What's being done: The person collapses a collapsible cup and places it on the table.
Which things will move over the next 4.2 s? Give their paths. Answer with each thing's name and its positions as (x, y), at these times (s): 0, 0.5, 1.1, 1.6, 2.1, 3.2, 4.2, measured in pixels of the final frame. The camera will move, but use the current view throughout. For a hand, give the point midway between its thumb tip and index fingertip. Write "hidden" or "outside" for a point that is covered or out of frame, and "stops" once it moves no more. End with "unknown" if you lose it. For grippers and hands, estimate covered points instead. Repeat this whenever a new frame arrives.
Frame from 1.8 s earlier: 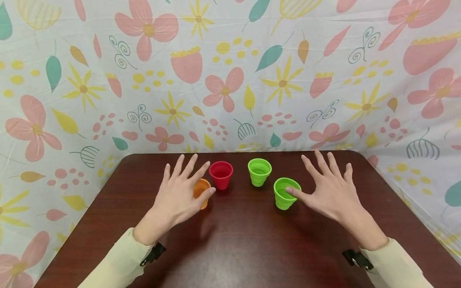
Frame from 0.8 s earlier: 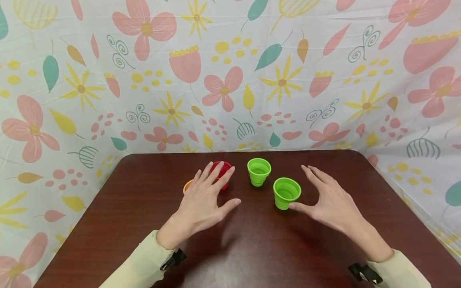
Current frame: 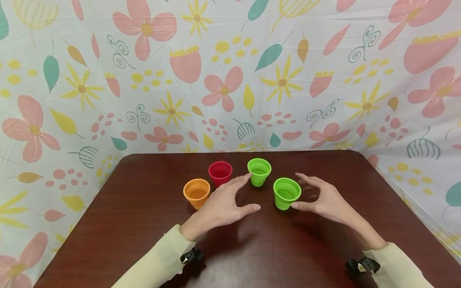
green collapsible cup: (286, 194) (286, 194) (286, 194) (285, 194) (277, 195) (276, 198) (267, 197)
left hand: (263, 189) (269, 190) (275, 189) (279, 191) (282, 196) (279, 195) (270, 193)
right hand: (300, 189) (297, 190) (296, 191) (293, 192) (286, 195) (286, 196) (278, 194)

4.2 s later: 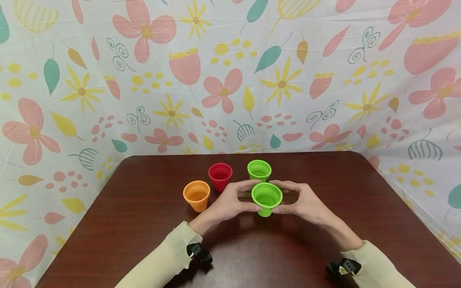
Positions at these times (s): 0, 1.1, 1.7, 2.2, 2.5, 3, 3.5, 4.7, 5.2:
green collapsible cup: (267, 198) (250, 202) (245, 204) (245, 206) (246, 207) (247, 209) (247, 211) (250, 211) (249, 206)
left hand: (270, 195) (252, 197) (246, 198) (246, 198) (247, 198) (247, 199) (248, 198) (249, 198) (248, 193)
right hand: (278, 196) (262, 198) (257, 199) (257, 199) (258, 199) (260, 199) stops

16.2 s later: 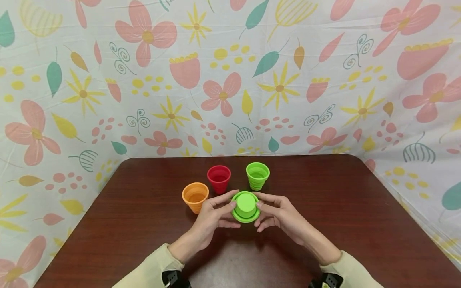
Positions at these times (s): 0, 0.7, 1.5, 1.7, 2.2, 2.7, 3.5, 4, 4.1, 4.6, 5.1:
right hand: (260, 199) (261, 202) (261, 205) (260, 206) (260, 209) (261, 207) (260, 203) (259, 204) (260, 205) (259, 205) (259, 201)

